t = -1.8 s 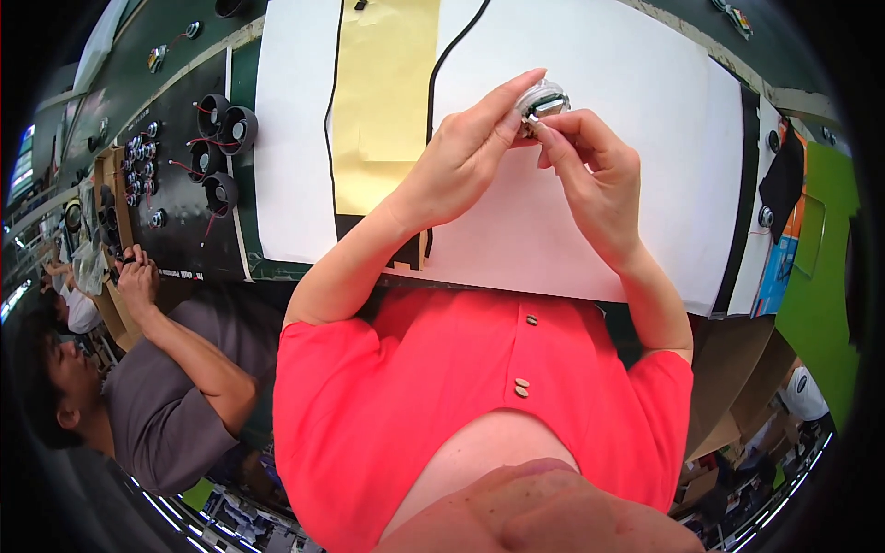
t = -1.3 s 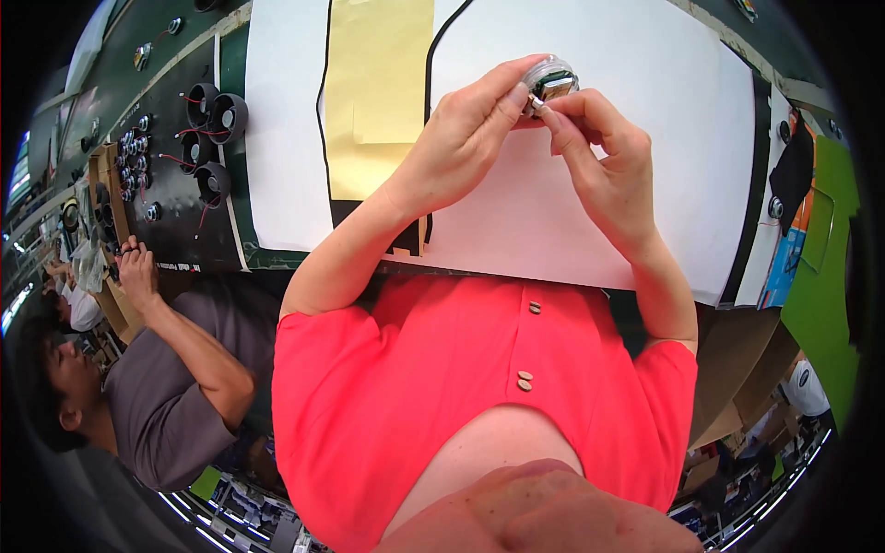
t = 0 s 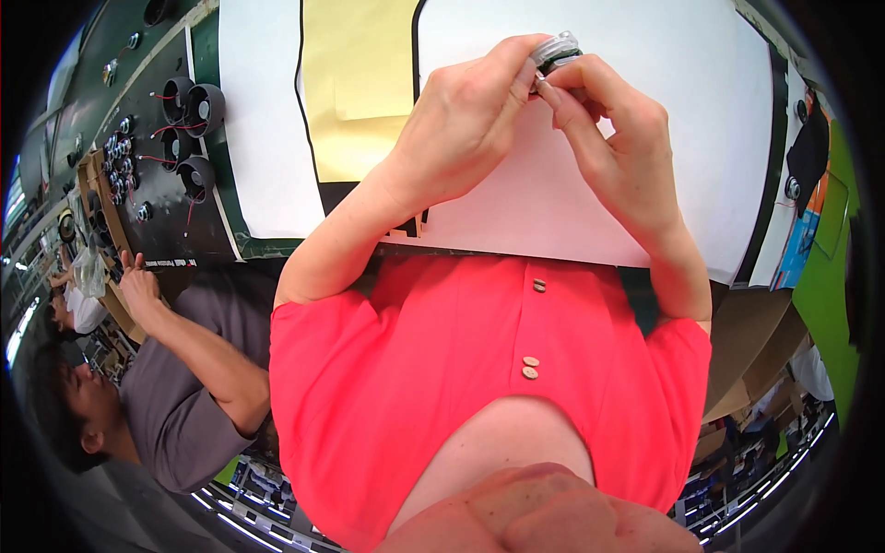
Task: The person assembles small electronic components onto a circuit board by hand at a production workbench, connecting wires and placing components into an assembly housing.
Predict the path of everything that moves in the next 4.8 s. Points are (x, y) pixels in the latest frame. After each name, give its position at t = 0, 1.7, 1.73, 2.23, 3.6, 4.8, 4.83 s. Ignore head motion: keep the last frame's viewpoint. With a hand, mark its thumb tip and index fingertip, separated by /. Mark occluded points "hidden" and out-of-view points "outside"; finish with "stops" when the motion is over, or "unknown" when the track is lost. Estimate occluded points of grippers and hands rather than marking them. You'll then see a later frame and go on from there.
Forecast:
round circuit board assembly with yellow battery: (556, 59) (554, 93) (554, 93) (548, 98) hidden hidden hidden
left hand: (530, 67)/(547, 45) (531, 71)/(548, 48) (530, 71)/(547, 49) (534, 84)/(545, 62) (468, 34)/outside (490, 6)/(536, 1) (495, 10)/(539, 3)
right hand: (551, 94)/(560, 92) (561, 62)/(560, 54) (561, 63)/(560, 54) (562, 77)/(554, 55) unknown

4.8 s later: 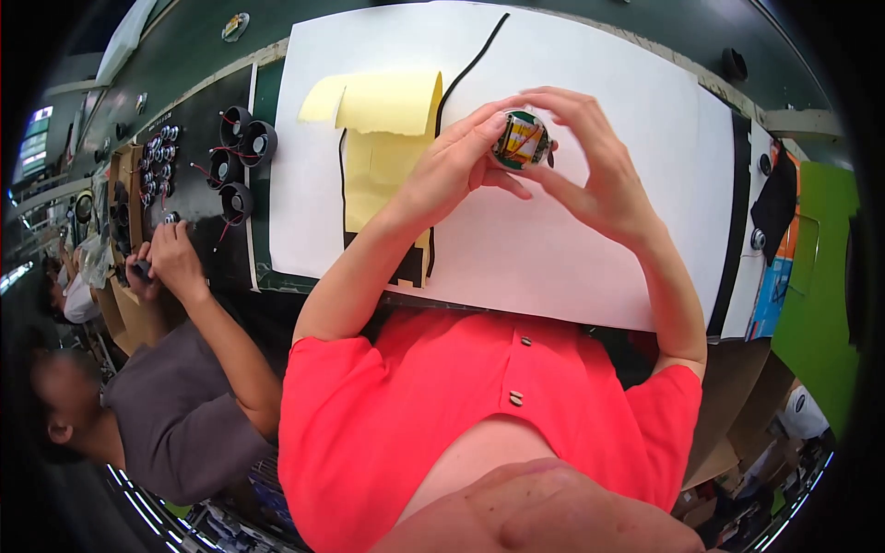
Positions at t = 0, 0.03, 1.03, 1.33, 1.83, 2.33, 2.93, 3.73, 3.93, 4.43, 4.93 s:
round circuit board assembly with yellow battery: (520, 140) (521, 140) (529, 137) (532, 139) (539, 140) (543, 140) (545, 141) (543, 147) (544, 144) (536, 163) (543, 164)
left hand: (500, 111)/(534, 106) (504, 115)/(536, 107) (516, 133)/(534, 98) (512, 133)/(535, 104) (518, 137)/(551, 120) (522, 141)/(551, 124) (528, 148)/(555, 125) (539, 163)/(559, 145) (531, 149)/(552, 135) (525, 139)/(540, 135) (527, 173)/(547, 131)
right hand: (534, 163)/(529, 107) (539, 162)/(541, 111) (545, 152)/(543, 145) (543, 155)/(545, 155) (537, 166)/(540, 173) (541, 170)/(544, 172) (539, 169)/(547, 173) (546, 178)/(544, 168) (549, 176)/(549, 171) (555, 161)/(549, 135) (535, 152)/(552, 141)

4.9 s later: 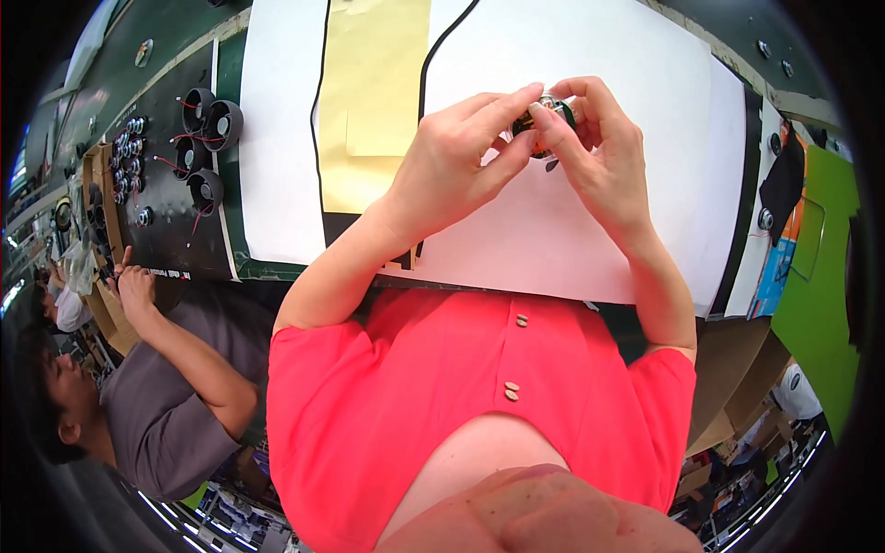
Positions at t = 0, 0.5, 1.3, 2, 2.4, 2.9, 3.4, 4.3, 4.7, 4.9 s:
round circuit board assembly with yellow battery: (545, 126) (538, 140) (539, 145) (532, 148) (525, 150) (534, 150) outside outside stops
round circuit board assembly with yellow battery: hidden hidden hidden hidden hidden hidden hidden hidden (471, 31) (519, 122)
left hand: (525, 135)/(549, 88) (517, 127)/(543, 101) (525, 136)/(542, 107) (526, 137)/(546, 98) (519, 137)/(539, 98) (524, 136)/(545, 94) (496, 95)/(494, 56) (374, 108)/(384, 88) (370, 206)/(373, 193) (404, 223)/(399, 212)
right hand: (535, 112)/(554, 100) (541, 119)/(543, 112) (556, 120)/(549, 111) (560, 129)/(542, 117) (555, 136)/(533, 117) (563, 134)/(536, 115) outside outside (482, 58)/outside (523, 149)/(511, 77)

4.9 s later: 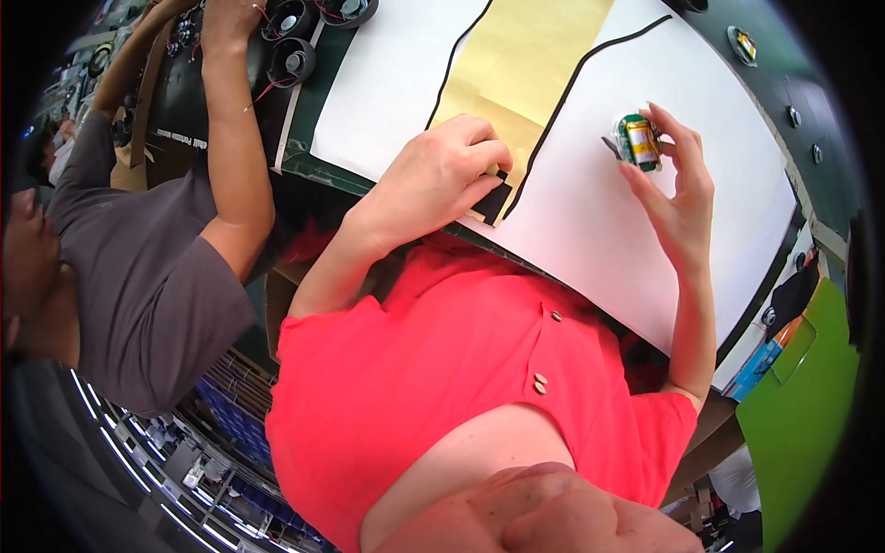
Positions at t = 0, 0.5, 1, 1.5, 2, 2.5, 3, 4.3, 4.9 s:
round circuit board assembly with yellow battery: (637, 142) (581, 172) (594, 164) (613, 157) (613, 158) (623, 146) (629, 175) (628, 181) (519, 250)
left hand: (498, 179)/(500, 167) (485, 173)/(484, 162) (489, 157)/(488, 152) outside outside outside (494, 186)/(498, 176) (483, 175)/(477, 174) (484, 180)/(487, 172)
right hand: (628, 166)/(650, 105) (578, 201)/(589, 132) (585, 192)/(606, 127) (602, 186)/(629, 124) (601, 190)/(628, 128) (612, 173)/(640, 111) (625, 198)/(646, 144) (619, 203)/(645, 146) (530, 251)/(521, 210)

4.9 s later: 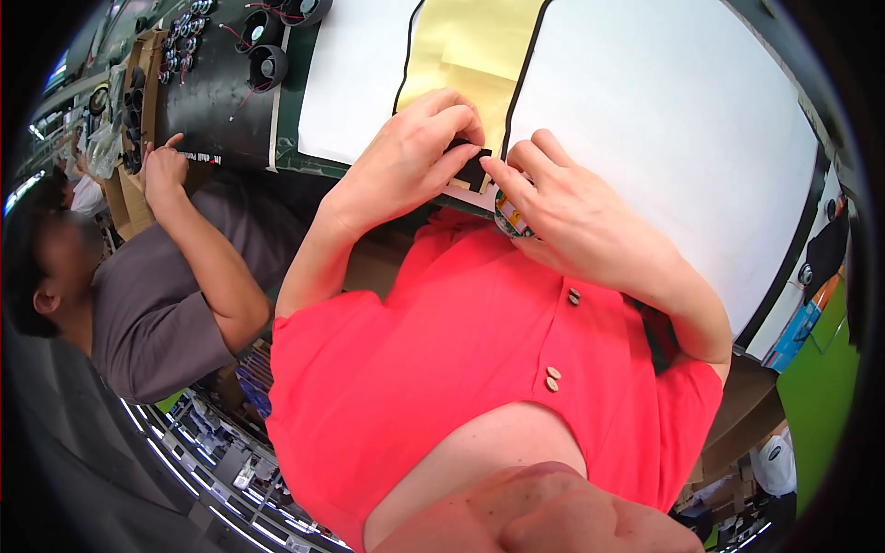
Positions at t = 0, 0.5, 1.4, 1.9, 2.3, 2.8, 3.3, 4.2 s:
round circuit board assembly with yellow battery: (514, 213) (510, 219) (642, 135) (643, 138) (691, 84) hidden hidden (749, 40)
small black foam pad: (478, 149) (481, 117) hidden hidden hidden hidden hidden hidden
left hand: (469, 145)/(470, 136) (471, 107)/(471, 100) unknown
right hand: (527, 213)/(510, 170) (528, 227)/(500, 158) (638, 166)/(646, 82) (636, 164)/(641, 86) (684, 112)/(689, 21) unknown

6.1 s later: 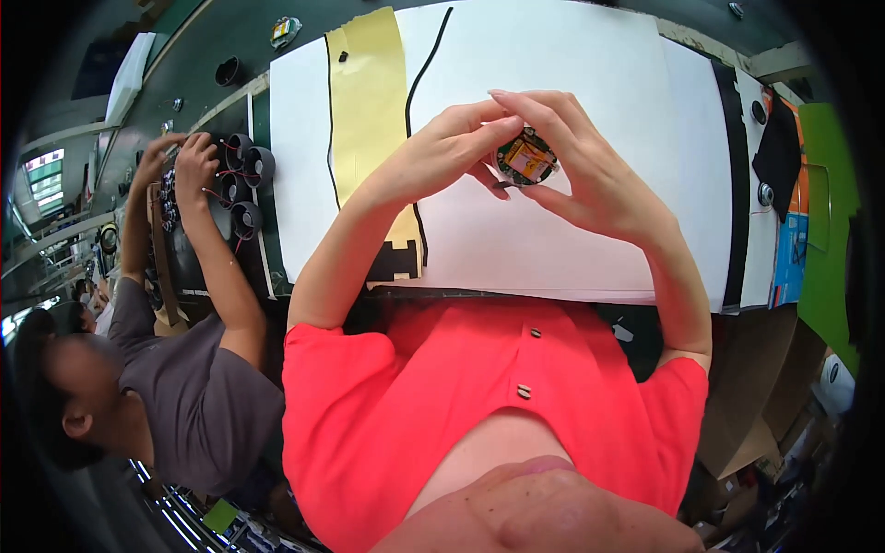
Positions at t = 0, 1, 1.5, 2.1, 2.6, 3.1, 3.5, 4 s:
round circuit board assembly with yellow battery: (526, 156) (514, 118) (512, 120) (515, 122) stops
left hand: (514, 110)/(537, 120) (497, 120)/(508, 85) (499, 128)/(510, 94) (501, 123)/(514, 92) (500, 124)/(514, 93) (502, 127)/(516, 95) (499, 122)/(514, 95) (497, 119)/(513, 96)
right hand: (533, 177)/(502, 95) (539, 116)/(541, 120) (533, 123)/(532, 115) (526, 133)/(524, 139) (536, 122)/(533, 132) stops

